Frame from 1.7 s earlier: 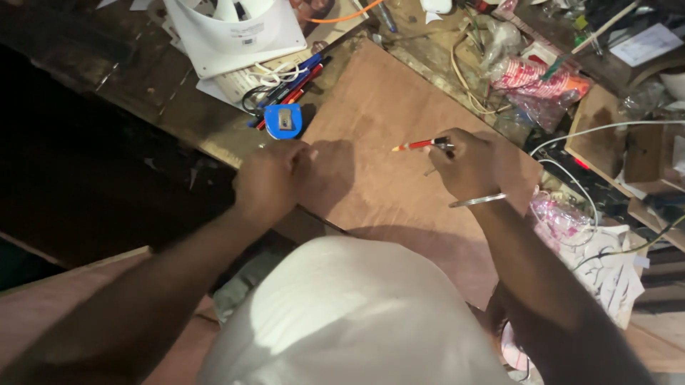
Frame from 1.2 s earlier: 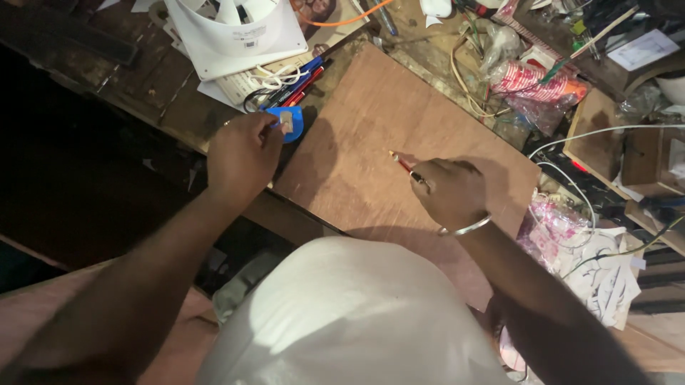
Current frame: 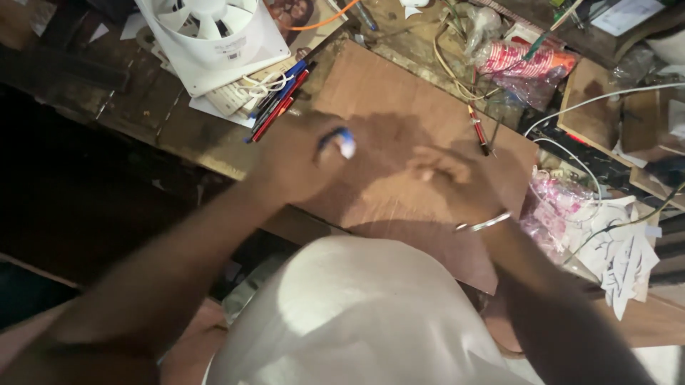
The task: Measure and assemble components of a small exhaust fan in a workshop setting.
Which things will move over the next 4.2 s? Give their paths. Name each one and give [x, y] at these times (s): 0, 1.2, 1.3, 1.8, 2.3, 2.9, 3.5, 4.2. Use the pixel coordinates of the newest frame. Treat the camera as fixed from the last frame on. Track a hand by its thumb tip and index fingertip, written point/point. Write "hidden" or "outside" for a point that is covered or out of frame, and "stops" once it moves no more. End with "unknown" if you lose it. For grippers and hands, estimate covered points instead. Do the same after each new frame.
blue tape measure: [336, 143] [319, 110] [318, 110] [319, 110] [319, 112] [319, 112] [319, 111] [345, 138]
left hand: [343, 148]/[343, 131] [327, 126]/[329, 113] [326, 125]/[328, 114] [324, 124]/[332, 109] [323, 125]/[332, 110] [327, 127]/[332, 113] [327, 126]/[331, 112] [361, 158]/[363, 123]
right hand: [425, 175]/[419, 152] [462, 182]/[460, 177] [462, 181]/[460, 176] [462, 183]/[460, 179] [462, 184]/[461, 179] [464, 182]/[463, 178] [461, 182]/[461, 178] [433, 187]/[428, 179]

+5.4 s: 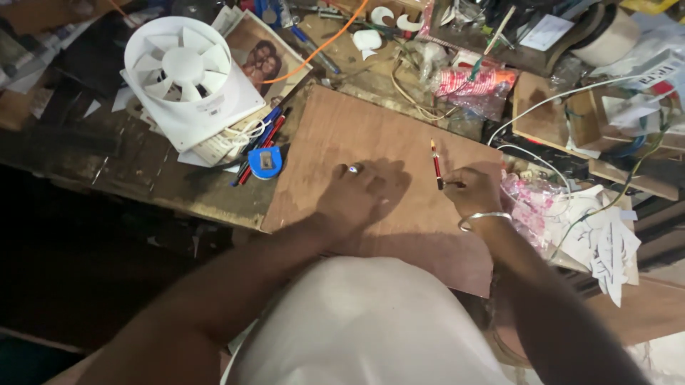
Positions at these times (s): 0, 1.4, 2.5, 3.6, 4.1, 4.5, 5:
metal compass with red pencil: [438, 169] [419, 166] [420, 167] [430, 182] stops
left hand: [381, 203]/[380, 182] [402, 172]/[403, 169] [404, 172]/[404, 169] [417, 185]/[414, 178] [404, 180]/[414, 174] [404, 184]/[412, 177] [410, 187]/[411, 177]
right hand: [447, 186]/[447, 179] [443, 207]/[447, 189] [442, 211]/[445, 195] [441, 195]/[435, 188] [438, 193]/[434, 187] stops

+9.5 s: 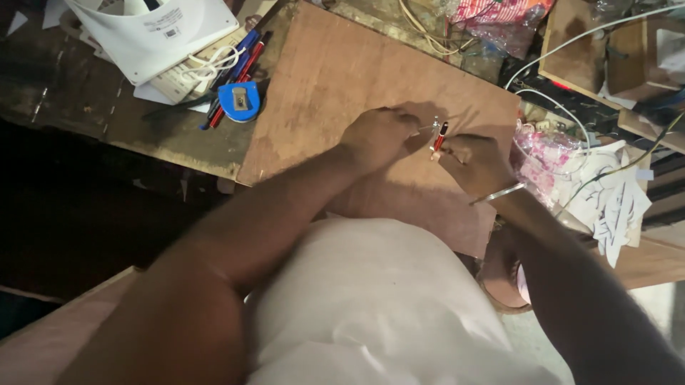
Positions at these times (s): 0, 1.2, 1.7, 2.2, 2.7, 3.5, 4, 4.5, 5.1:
blue tape measure: [239, 101] [239, 101] [239, 101] [239, 101] [239, 101] [239, 101] [239, 101] [239, 101] [282, 114]
metal compass with red pencil: [440, 139] [390, 112] [379, 117] [388, 106] [391, 108] [387, 111] [393, 102] [396, 111] [415, 38]
left hand: [407, 144]/[410, 131] [375, 161]/[365, 154] [331, 144]/[333, 135] [371, 120]/[370, 112] [365, 114]/[369, 109] [368, 129]/[364, 119] [377, 110]/[377, 71] [361, 141]/[359, 125] [269, 113]/[252, 74]
right hand: [437, 157]/[439, 147] [407, 115]/[407, 108] [395, 122]/[397, 107] [399, 114]/[399, 105] [401, 120]/[401, 106] [399, 120]/[399, 106] [401, 116]/[404, 100] [411, 122]/[411, 108] [441, 68]/[438, 58]

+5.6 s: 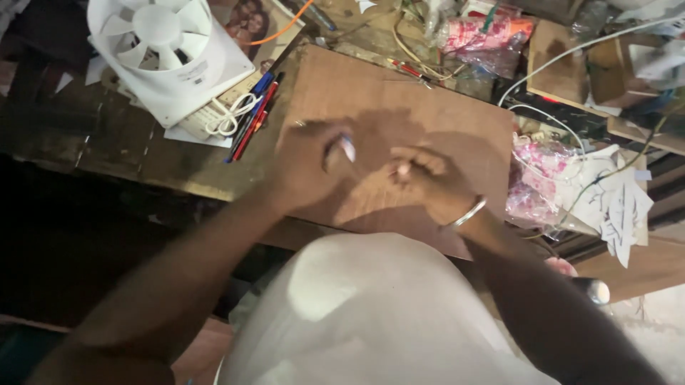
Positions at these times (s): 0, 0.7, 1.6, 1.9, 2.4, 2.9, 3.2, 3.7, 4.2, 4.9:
blue tape measure: [340, 150] [314, 127] [307, 124] [308, 124] [309, 124] [309, 126] [309, 126] [308, 127] [310, 127] [287, 119]
left hand: [346, 152]/[352, 130] [324, 131]/[316, 123] [321, 130]/[316, 118] [320, 129]/[316, 120] [321, 130]/[314, 124] [320, 131]/[314, 126] [320, 129]/[314, 127] [319, 132]/[314, 128] [323, 133]/[318, 123] [311, 124]/[292, 93]
right hand: [405, 164]/[398, 149] [455, 158]/[449, 154] [443, 160]/[440, 156] [443, 158]/[440, 154] [442, 160]/[441, 156] [444, 161]/[440, 156] [442, 161]/[440, 157] [443, 161]/[440, 158] [444, 161]/[441, 157] [409, 142]/[409, 121]

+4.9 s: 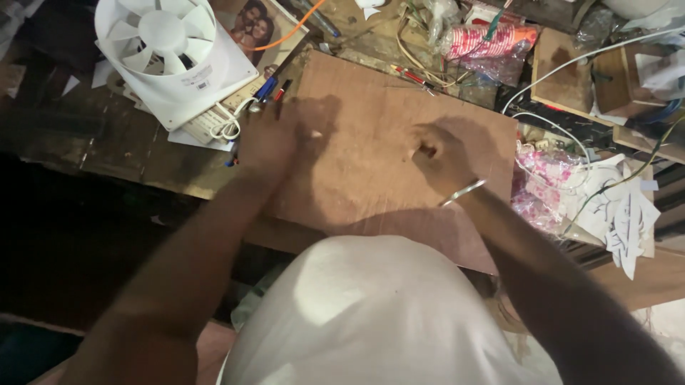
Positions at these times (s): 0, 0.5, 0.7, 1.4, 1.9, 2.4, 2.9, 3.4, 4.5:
blue tape measure: [288, 132] [269, 126] [267, 122] [268, 123] [271, 134] stops
metal compass with red pencil: [414, 78] [414, 78] [415, 78] [428, 75] [439, 110] [449, 164] [444, 157] [434, 139] [434, 149]
left hand: [314, 136]/[295, 105] [332, 153]/[313, 126] [333, 149]/[313, 124] [332, 147]/[313, 124] [337, 155]/[322, 126] [419, 182]/[425, 163] [421, 165]/[421, 158] [415, 153]/[411, 150] [417, 162]/[410, 154]
right hand: [411, 155]/[412, 133] [427, 105]/[432, 67] [419, 105]/[418, 72] [432, 86]/[425, 75] [454, 119]/[454, 104] [452, 168]/[456, 157] [456, 173]/[462, 146] [465, 177]/[468, 161] [464, 184]/[465, 170]

